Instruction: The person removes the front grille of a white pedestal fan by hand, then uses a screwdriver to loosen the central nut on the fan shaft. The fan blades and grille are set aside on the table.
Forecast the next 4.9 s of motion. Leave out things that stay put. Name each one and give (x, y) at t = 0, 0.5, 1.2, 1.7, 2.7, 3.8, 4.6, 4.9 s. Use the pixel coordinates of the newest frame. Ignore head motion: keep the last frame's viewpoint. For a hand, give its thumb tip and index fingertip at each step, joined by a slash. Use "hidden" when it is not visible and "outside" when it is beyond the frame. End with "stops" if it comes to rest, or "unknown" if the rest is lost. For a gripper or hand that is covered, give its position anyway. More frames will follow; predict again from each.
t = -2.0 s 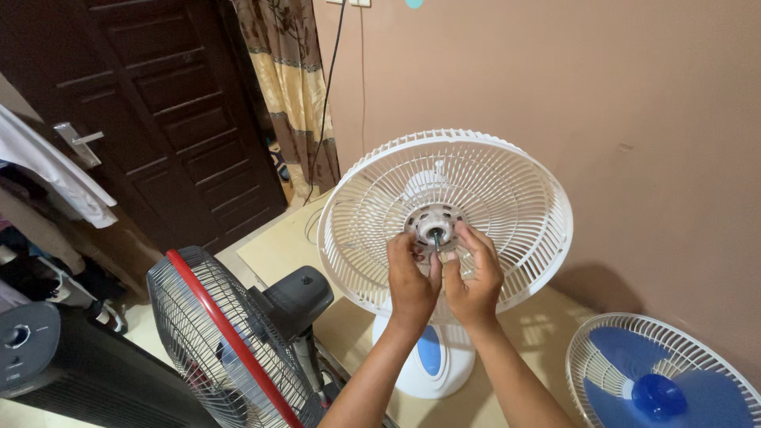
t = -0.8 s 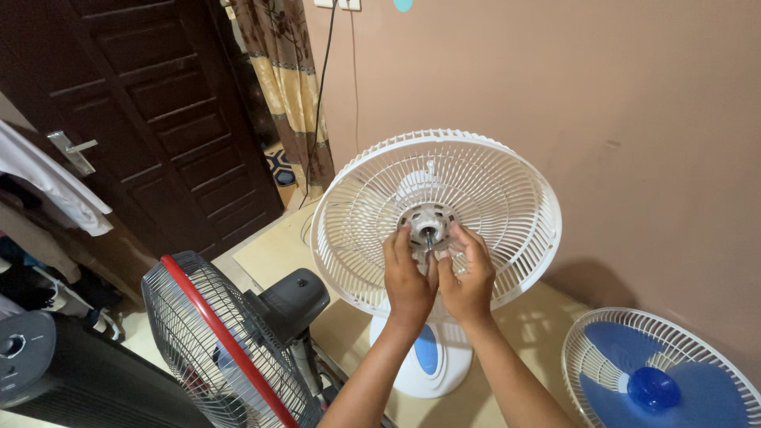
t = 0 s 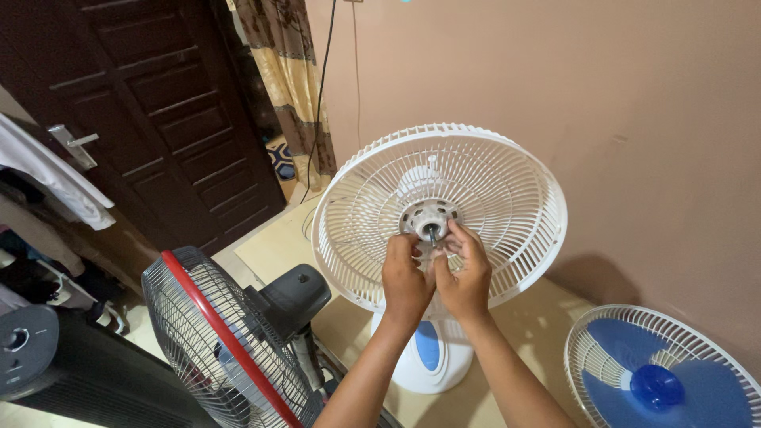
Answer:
white plastic lock nut: (430, 227) (428, 229) (430, 227) (427, 229) (585, 295) (673, 393) (663, 387) (663, 387)
left hand: (437, 256)/(419, 239) (433, 249)/(416, 235) (422, 252)/(417, 255) (417, 260)/(405, 256) (439, 262)/(425, 227) (439, 272)/(426, 236) (423, 269)/(400, 234) (387, 288)/(348, 252)
right hand: (443, 252)/(452, 220) (437, 251)/(443, 219) (423, 244)/(443, 213) (427, 246)/(419, 220) (566, 310)/(605, 284) (657, 393)/(685, 385) (601, 360)/(624, 352) (549, 339)/(568, 324)

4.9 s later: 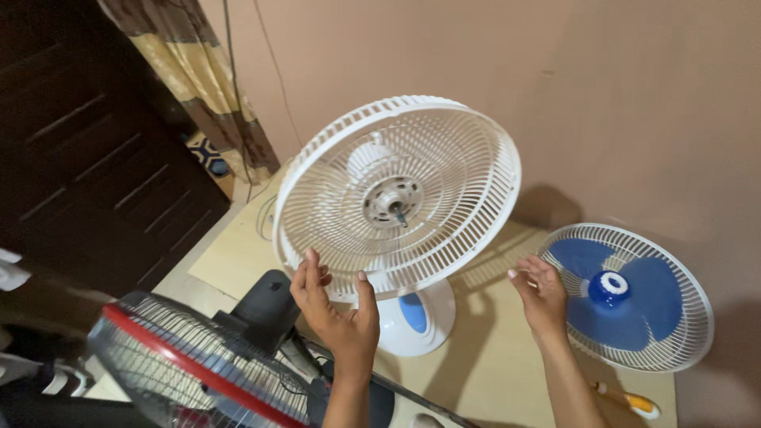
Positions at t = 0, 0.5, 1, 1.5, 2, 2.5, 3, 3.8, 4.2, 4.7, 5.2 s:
left hand: (359, 274)/(308, 249) (327, 278)/(249, 260) (324, 261)/(258, 242) (321, 260)/(266, 244) (328, 268)/(264, 250) (341, 285)/(277, 275) (385, 307)/(330, 298) (330, 283)/(268, 270) (346, 292)/(304, 279) (405, 308)/(374, 291) (363, 302)/(326, 287)
right hand: (514, 275)/(528, 257) (481, 263)/(498, 247) (468, 251)/(461, 236) (466, 256)/(459, 241) (473, 253)/(466, 236) (465, 255)/(458, 241) (410, 291)/(404, 285) (477, 243)/(470, 249) (489, 235)/(484, 236) (419, 285)/(414, 284) (452, 258)/(447, 262)

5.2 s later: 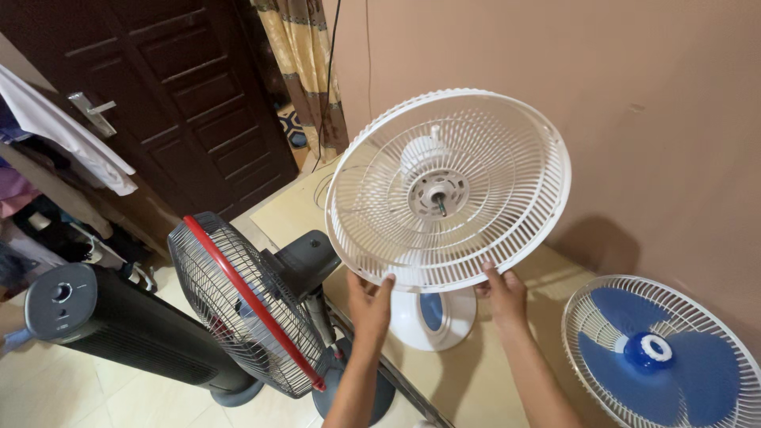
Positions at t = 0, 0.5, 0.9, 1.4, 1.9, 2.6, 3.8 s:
white rear fan grille: (444, 191) (440, 192) (441, 191) (445, 190) (444, 193) (446, 195) (516, 251)
left hand: (391, 276)/(362, 254) (362, 256)/(332, 234) (390, 277)/(357, 258) (424, 297)/(389, 272) (356, 248)/(311, 227) (347, 258)/(338, 237) (452, 336)/(424, 308)
right hand: (488, 264)/(482, 267) (533, 240)/(529, 245) (474, 263)/(474, 265) (454, 272)/(448, 273) (522, 255)/(517, 261) (524, 245)/(521, 242) (546, 301)/(557, 275)

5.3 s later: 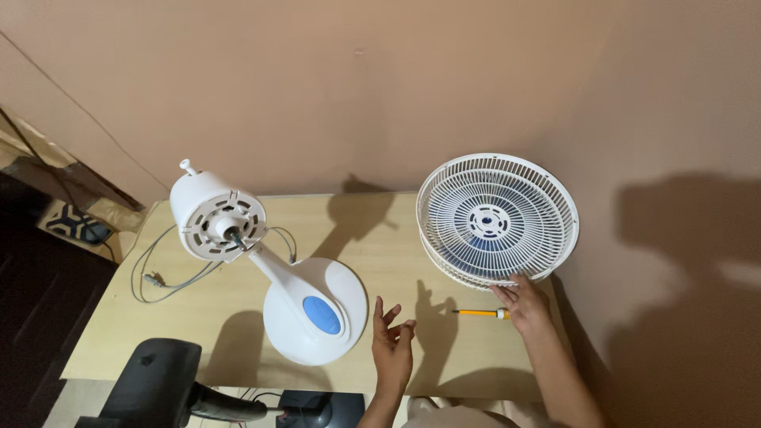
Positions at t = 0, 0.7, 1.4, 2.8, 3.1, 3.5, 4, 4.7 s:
orange and white screwdriver handle: (509, 314) (509, 314) (522, 317) (415, 349) (402, 342) (383, 332) (371, 286) (376, 296)
orange screwdriver shaft: (476, 313) (476, 313) (468, 315) (355, 298) (340, 284) (300, 298) (310, 292) (325, 324)
left hand: (407, 325)/(377, 298) (382, 348)/(348, 322) (325, 396)/(291, 373) (351, 292)/(365, 287) (339, 283)/(349, 272) (285, 288)/(280, 264) (300, 307)/(307, 296) (298, 342)/(304, 324)
right hand: (517, 274)/(512, 271) (520, 272)/(517, 278) (470, 319)/(482, 301) (389, 311)/(373, 311) (376, 303)/(359, 302) (374, 297)/(365, 299) (339, 283)/(324, 270) (353, 321)/(328, 315)

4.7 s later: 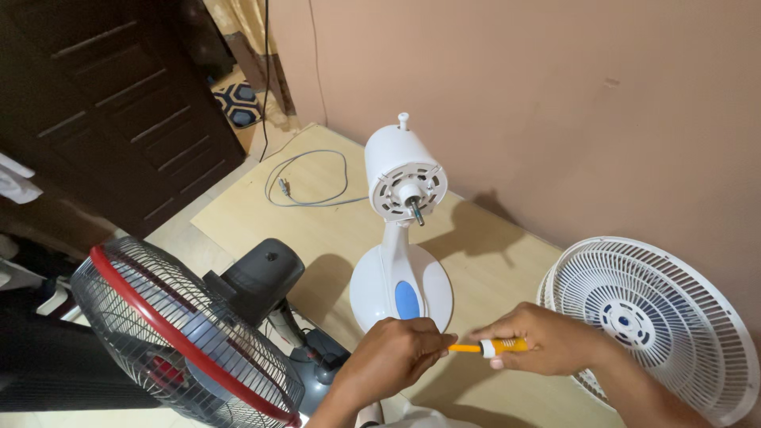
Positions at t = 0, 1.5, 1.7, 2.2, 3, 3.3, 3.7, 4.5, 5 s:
orange and white screwdriver handle: (508, 346) (477, 380) (482, 364) (452, 327) (448, 307) stops
orange screwdriver shaft: (461, 348) (456, 312) (457, 285) (429, 256) (423, 239) (423, 237) (422, 235) (426, 240) (420, 236)
left hand: (441, 354)/(454, 341) (446, 270)/(470, 271) (458, 272)/(473, 259) (425, 244)/(435, 231) (417, 234)/(429, 221) (418, 230)/(430, 222) (421, 229)/(431, 224) (417, 230)/(431, 219) (441, 279)/(445, 277)
right hand: (494, 366)/(465, 340) (472, 361)/(460, 350) (474, 343)/(463, 344) (457, 325)/(436, 319) (463, 297)/(424, 297) (463, 287)/(420, 288) (462, 291)/(417, 289) (462, 318)/(449, 288) (447, 330)/(453, 292)

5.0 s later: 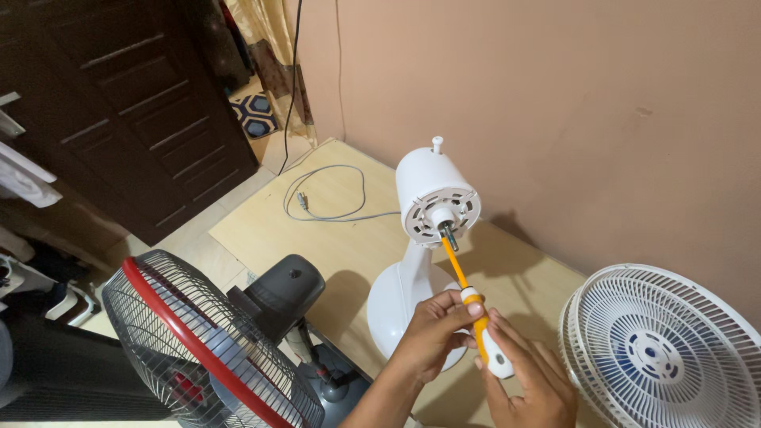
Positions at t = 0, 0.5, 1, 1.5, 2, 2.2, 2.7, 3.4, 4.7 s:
left hand: (476, 306)/(478, 304) (468, 308)/(481, 287) (477, 310)/(481, 297) (475, 313)/(485, 295) (475, 324)/(483, 298) (476, 324)/(484, 296) (474, 319)/(480, 290) (475, 320)/(480, 290) (482, 316)/(481, 294)
right hand: (484, 361)/(494, 323) (488, 365)/(518, 333) (488, 370)/(510, 346) (488, 371)/(512, 354) (486, 370)/(518, 335) (485, 370)/(511, 345) (487, 367)/(518, 334) (489, 370)/(519, 336) (483, 369)/(519, 342)

